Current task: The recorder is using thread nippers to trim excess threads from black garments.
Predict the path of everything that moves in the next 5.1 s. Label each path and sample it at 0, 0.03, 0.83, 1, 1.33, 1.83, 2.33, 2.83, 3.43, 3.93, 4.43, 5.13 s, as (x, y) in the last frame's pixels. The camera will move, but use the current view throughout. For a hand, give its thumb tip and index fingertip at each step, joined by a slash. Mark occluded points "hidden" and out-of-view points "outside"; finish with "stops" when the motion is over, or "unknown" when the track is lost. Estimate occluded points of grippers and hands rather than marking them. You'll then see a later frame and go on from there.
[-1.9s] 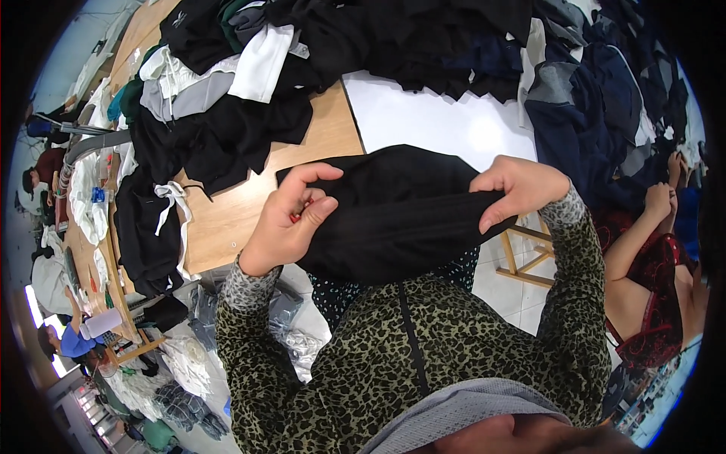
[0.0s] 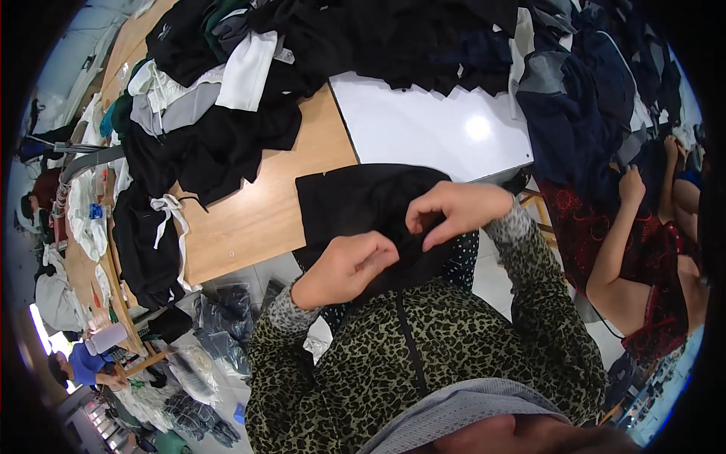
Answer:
black shorts: (374, 221) (375, 223) (365, 231) (352, 233) (386, 222) (399, 217) (401, 217) (397, 230) (400, 240) (390, 236) (342, 149) (368, 160)
metal thread nippers with red grip: hidden hidden hidden (261, 257) (296, 233) (297, 226) (289, 218) (295, 237) (316, 236) (277, 232) (279, 215) (281, 198)
left hand: (388, 255)/(389, 251) (387, 264)/(388, 263) (341, 278)/(331, 272) (295, 239)/(293, 242) (316, 220)/(312, 210) (313, 214)/(308, 202) (304, 208)/(300, 198) (310, 223)/(308, 217) (346, 225)/(351, 211) (299, 224)/(300, 206) (161, 103)/(163, 85) (298, 189)/(282, 181)
right hand: (428, 249)/(417, 231) (431, 246)/(419, 231) (403, 258)/(373, 257) (420, 213)/(410, 200) (489, 165)/(497, 176) (545, 129)/(504, 155) (525, 138)/(491, 171) (474, 245)/(469, 220) (455, 236)/(464, 230) (469, 228)/(476, 224) (439, 3)/outside (468, 236)/(473, 231)

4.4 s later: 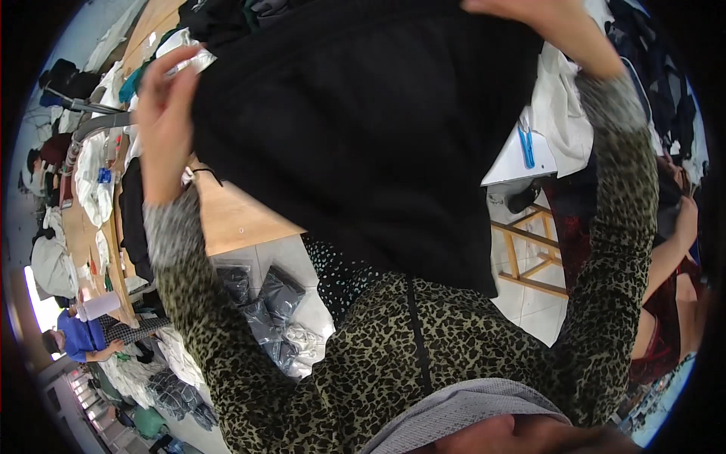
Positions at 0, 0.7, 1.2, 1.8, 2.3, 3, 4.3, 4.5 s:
black shorts: (369, 131) (386, 155) (393, 152) (384, 138) (382, 142) (385, 146) (398, 139) (379, 133)
metal thread nippers with red grip: (291, 199) (295, 184) (332, 164) (314, 173) (300, 182) hidden (383, 178) (371, 172)
left hand: (188, 67)/(192, 51) (313, 176)/(297, 166) (339, 169)/(330, 163) (326, 159)/(328, 163) (304, 157)/(304, 163) (442, 238)/(428, 211) (401, 171)/(401, 175) (394, 171)/(393, 174)
right hand: (475, 2)/outside (477, 240)/(483, 236) (473, 224)/(477, 225) (350, 169)/(351, 164) (402, 182)/(405, 179) (448, 208)/(449, 207) (497, 155)/(485, 145) (474, 154)/(482, 129)

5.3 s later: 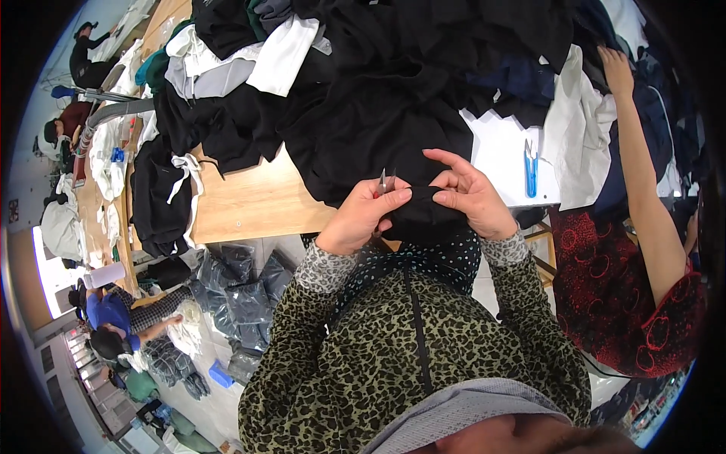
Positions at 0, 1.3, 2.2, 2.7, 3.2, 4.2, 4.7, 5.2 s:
metal thread nippers with red grip: (385, 188) (393, 207) (428, 227) (427, 237) (400, 200) (394, 198) (405, 212) (395, 202)
left hand: (407, 189)/(409, 194) (413, 219)/(415, 217) (423, 226)/(434, 211) (427, 232)/(434, 219) (423, 203)/(423, 208) (416, 195)/(419, 202) (417, 212)/(417, 195) (411, 215)/(410, 215)
right hand: (435, 198)/(426, 153) (438, 217)/(430, 196) (458, 195)/(452, 186) (456, 197)/(454, 172) (439, 211)/(442, 186) (445, 206)/(451, 177) (441, 208)/(441, 183) (445, 196)/(439, 201)

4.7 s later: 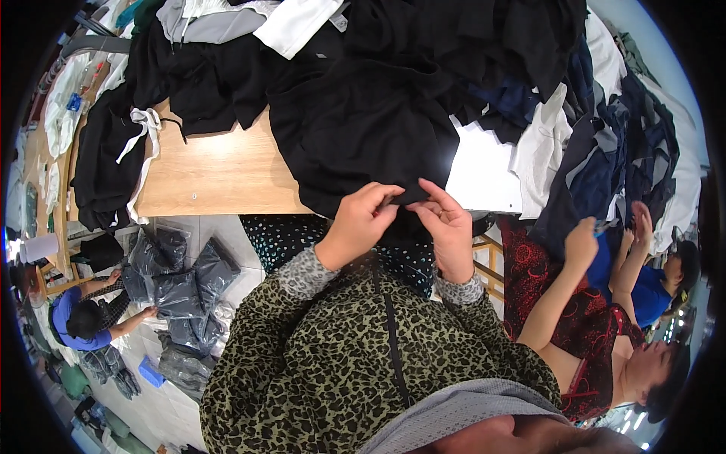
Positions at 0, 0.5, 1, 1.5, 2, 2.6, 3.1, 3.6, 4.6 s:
metal thread nippers with red grip: (383, 204) (376, 192) (376, 190) (383, 203) (384, 200) (371, 184) (342, 192) stops
left hand: (396, 205)/(398, 188) (393, 207)/(390, 207) (394, 201)/(394, 208) (399, 222)/(403, 222) (403, 218)/(405, 218) (387, 208)/(384, 207) (366, 195)/(366, 202) (372, 174)/(371, 176) (367, 201)/(365, 201)
right hand: (423, 204)/(425, 180) (428, 192)/(421, 197) (425, 198)/(417, 199) (421, 206)/(414, 209) (425, 204)/(418, 206) (389, 225)/(372, 226) (370, 226)/(356, 213) (374, 222)/(359, 201) (403, 191)/(401, 170)

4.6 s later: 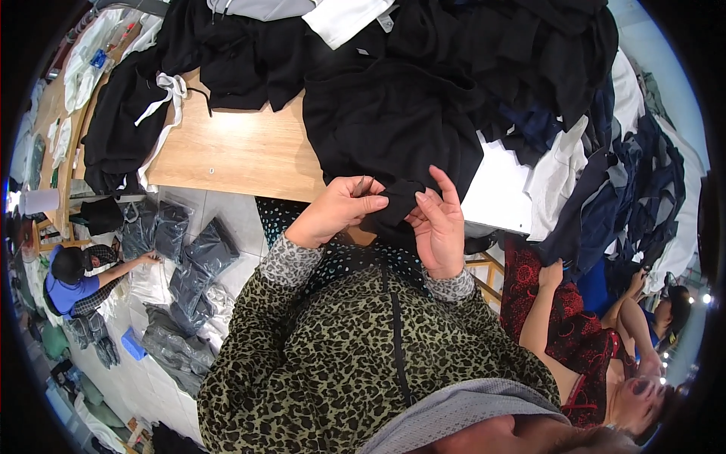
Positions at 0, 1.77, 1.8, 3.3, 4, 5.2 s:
black shorts: (391, 138) (392, 139) (392, 139) (396, 141) (404, 140) (408, 146)
metal thread nippers with red grip: (362, 188) (367, 196) (367, 196) (370, 196) (373, 192) (342, 158)
left hand: (387, 200)/(385, 199) (389, 200)/(389, 201) (389, 201)/(389, 202) (394, 203)/(398, 182) (393, 194)/(398, 196) (360, 154)/(366, 153)
right hand: (425, 195)/(424, 174) (413, 208)/(415, 183) (412, 209)/(415, 183) (405, 216)/(409, 178) (426, 218)/(435, 165) (440, 223)/(447, 206)

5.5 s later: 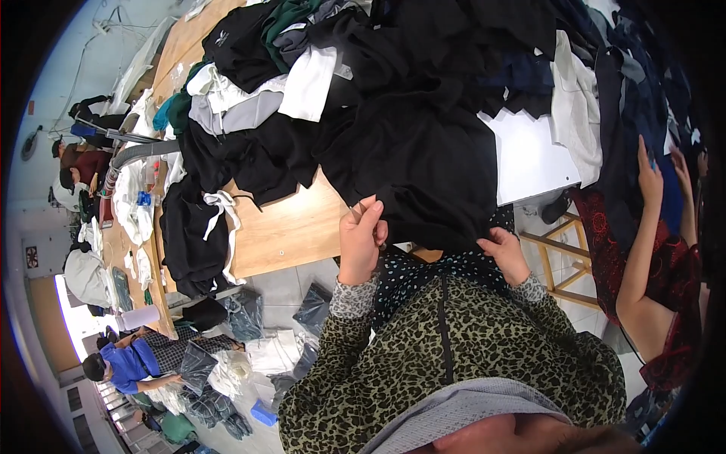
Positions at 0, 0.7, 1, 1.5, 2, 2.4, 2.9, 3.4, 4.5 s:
black shorts: (414, 170) (413, 167) (415, 165) (411, 162) (407, 174) (409, 179) (400, 166) (405, 167) (410, 175)
metal thread nippers with red grip: (358, 211) (380, 221) (372, 217) (323, 216) (297, 233) (314, 239) (390, 211) (365, 213) (352, 195)
left hand: (377, 203)/(380, 198) (399, 214)/(399, 209) (390, 203)/(384, 205) (333, 198)/(333, 199) (300, 216)/(292, 209) (324, 219)/(322, 214) (411, 199)/(400, 189) (384, 212)/(379, 186) (366, 186)/(369, 184)
right hand: (479, 241)/(481, 238) (504, 204)/(495, 194) (510, 190)/(501, 180) (511, 167)/(502, 162) (483, 223)/(491, 211) (486, 169)/(471, 167) (444, 154)/(443, 134) (447, 207)/(457, 185) (473, 221)/(464, 216)

